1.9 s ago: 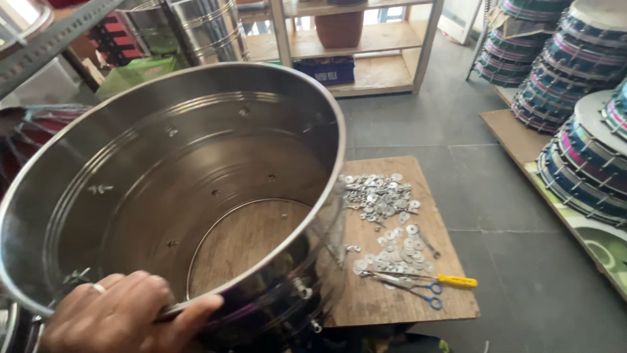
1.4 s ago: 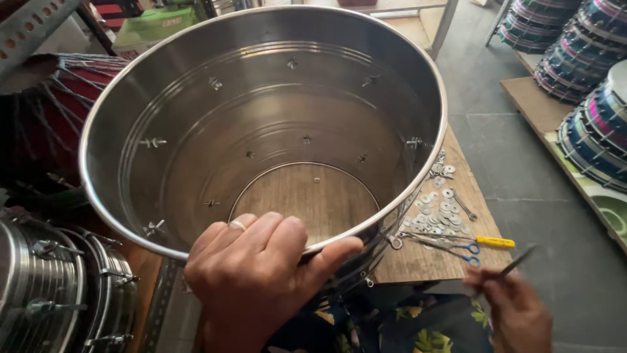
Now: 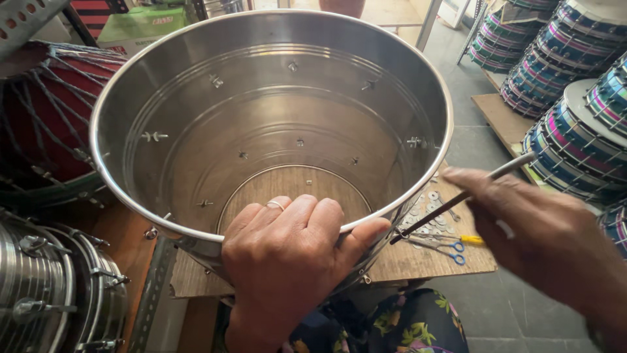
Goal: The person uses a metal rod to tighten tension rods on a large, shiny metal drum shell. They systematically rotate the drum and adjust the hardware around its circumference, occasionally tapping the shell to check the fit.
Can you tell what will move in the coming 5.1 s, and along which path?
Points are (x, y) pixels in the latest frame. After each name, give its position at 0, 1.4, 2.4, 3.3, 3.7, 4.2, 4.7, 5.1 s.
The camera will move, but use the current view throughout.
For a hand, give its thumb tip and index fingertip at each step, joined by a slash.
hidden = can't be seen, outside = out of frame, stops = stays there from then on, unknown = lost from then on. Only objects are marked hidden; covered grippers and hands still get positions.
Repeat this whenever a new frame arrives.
long thin metal rod: (462, 196) (387, 244) (380, 238) (391, 229) (392, 218) (395, 225) (397, 229) (398, 232)
left hand: (385, 222)/(322, 242) (371, 287)/(372, 269) (402, 332)/(400, 301) (356, 294)/(353, 271) (387, 248)/(381, 226) (427, 205)/(429, 195) (448, 208)/(438, 181) (292, 240)/(247, 171)
right hand: (464, 210)/(450, 175) (380, 269)/(369, 288) (426, 207)/(422, 202) (432, 192)/(427, 176) (402, 229)/(400, 214) (380, 271)/(384, 261) (377, 269)/(379, 263) (392, 259)/(394, 254)

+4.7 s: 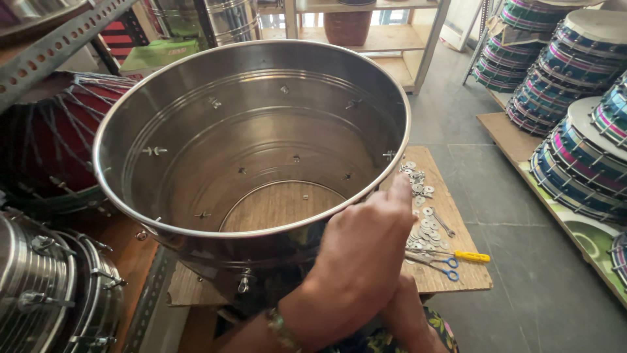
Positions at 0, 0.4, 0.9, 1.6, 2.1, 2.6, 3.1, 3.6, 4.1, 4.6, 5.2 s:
large shiny steel drum shell: (255, 176) (255, 176) (255, 173) (255, 167) (254, 162) (250, 161) (250, 167) stops
long thin metal rod: (383, 244) (388, 248) (433, 256) (453, 175) (470, 234) (460, 239) (423, 218) (399, 236) (345, 258) (305, 251) (377, 255)
left hand: (408, 218)/(400, 194) (252, 241)/(216, 181) (190, 250)/(157, 195) (320, 227)/(270, 202) (318, 226)/(273, 201) (318, 225)/(277, 203) (319, 232)/(280, 205) (335, 308)/(329, 292) (295, 304)/(300, 283) (316, 259)/(299, 229) (359, 247)/(349, 237)
right hand: (366, 284)/(368, 279) (381, 274)/(384, 270) (384, 274)/(384, 269) (410, 204)/(412, 196) (541, 239)/(540, 231) (512, 235)/(526, 247) (481, 227)/(443, 204) (422, 246)/(418, 237) (307, 309)/(313, 303) (325, 256)/(315, 233) (368, 216)/(384, 190)

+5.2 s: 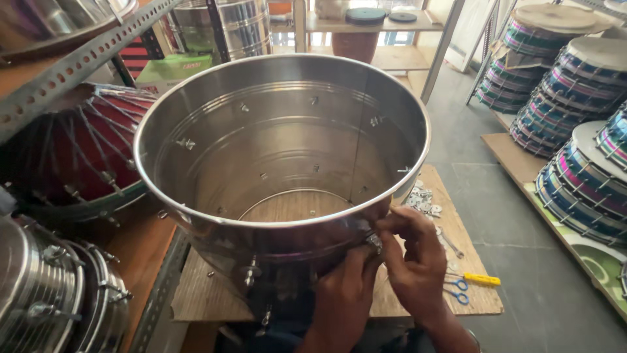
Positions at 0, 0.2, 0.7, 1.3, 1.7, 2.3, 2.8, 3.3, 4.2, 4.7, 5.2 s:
long thin metal rod: (393, 273) (403, 274) (420, 276) (419, 277) (491, 222) (456, 244) (420, 236) (431, 230) (364, 301) (324, 326) (283, 297)
left hand: (378, 262)/(369, 252) (375, 270)/(369, 261) (371, 273)/(369, 262) (375, 277)/(371, 264) (375, 287)/(369, 272) (373, 289)/(367, 278) (380, 297)/(374, 283) (384, 314)/(378, 294) (369, 332)/(374, 328) outside (252, 309)/(228, 283)
right hand: (388, 232)/(405, 206) (430, 233)/(443, 213) (445, 272)/(447, 268) (436, 288)/(440, 287) (507, 246)/(510, 238) (510, 252)/(483, 229) (458, 248)/(430, 222) (453, 230)/(456, 218) (401, 258)/(406, 238) (355, 226)/(369, 195) (327, 276)/(337, 241)

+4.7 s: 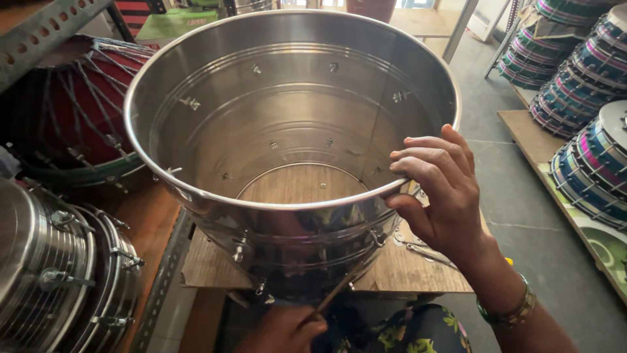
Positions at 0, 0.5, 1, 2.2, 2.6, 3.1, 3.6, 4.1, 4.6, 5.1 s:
large shiny steel drum shell: (294, 152) (298, 156) (298, 156) (301, 150) (304, 160) (320, 142) (326, 143) (326, 156) (326, 158) (323, 159)
long thin metal rod: (331, 296) (300, 271) hidden (461, 151) (521, 151) (481, 233) (432, 244) hidden hidden hidden
left hand: (319, 327)/(316, 325) (264, 281)/(239, 253) (285, 227)/(247, 156) (221, 198)/(191, 151) (231, 209)/(191, 171) (323, 194)/(268, 168) (337, 197)/(279, 172) (339, 194)/(282, 171) (322, 177)/(278, 167) (340, 194)/(274, 173)
right hand: (382, 200)/(398, 167) (351, 254)/(366, 217) (284, 288)/(249, 254) (496, 100)/(528, 62) (615, 120)/(608, 118) (552, 198)/(563, 183) (451, 235)/(496, 199) (284, 347)/(245, 310) (254, 290)/(177, 269) (257, 280)/(178, 259)

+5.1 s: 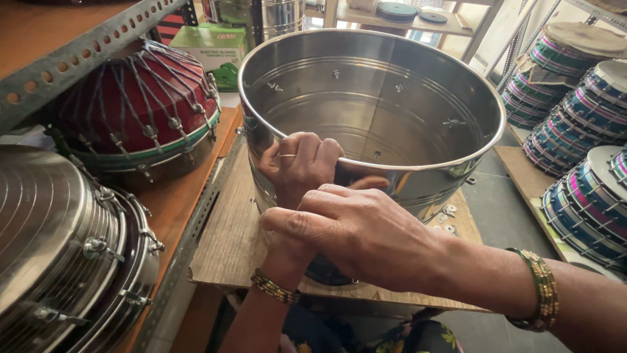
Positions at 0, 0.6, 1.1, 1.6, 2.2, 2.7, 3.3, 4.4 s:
long thin metal rod: hidden (410, 203) (400, 241) (367, 247) (371, 212) (362, 234) (360, 246) (398, 241)
left hand: (389, 182)/(332, 161) (375, 184)/(334, 157) (327, 251)/(316, 241) (330, 280)/(329, 272) (359, 213)/(358, 201) (425, 265)/(423, 250) (340, 257)/(340, 249) (405, 200)/(406, 191)
right hand: (320, 247)/(266, 218) (418, 186)/(427, 153) (433, 249)/(423, 249) (350, 269)/(337, 271) (377, 240)/(388, 221) (425, 219)/(429, 209) (356, 253)/(356, 252) (385, 249)/(389, 243)

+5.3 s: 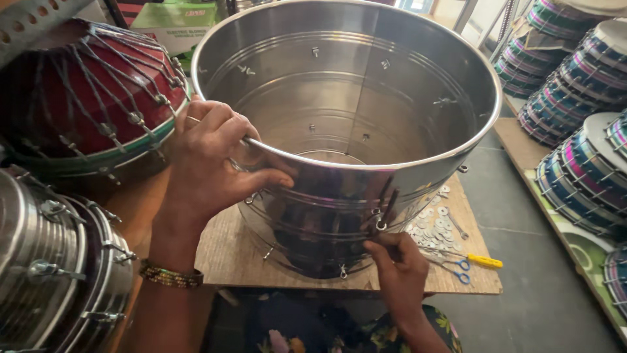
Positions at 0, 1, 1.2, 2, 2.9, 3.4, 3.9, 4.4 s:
long thin metal rod: (386, 218) (425, 220) (444, 226) (487, 220) (449, 177) (431, 165) (447, 200) (384, 244)
left hand: (291, 186)/(250, 144) (410, 190)/(366, 172) (400, 187)/(371, 159) (349, 183)/(300, 160) (345, 183)/(294, 163) (344, 184)/(293, 164) (346, 187)/(295, 167) (311, 268)/(299, 251)
right hand: (369, 244)/(379, 242) (411, 236)/(415, 231) (431, 241)/(431, 237) (528, 207)/(524, 205) (466, 157)/(544, 112) (437, 139)/(492, 88) (492, 179)/(518, 166) (405, 259)/(394, 256)

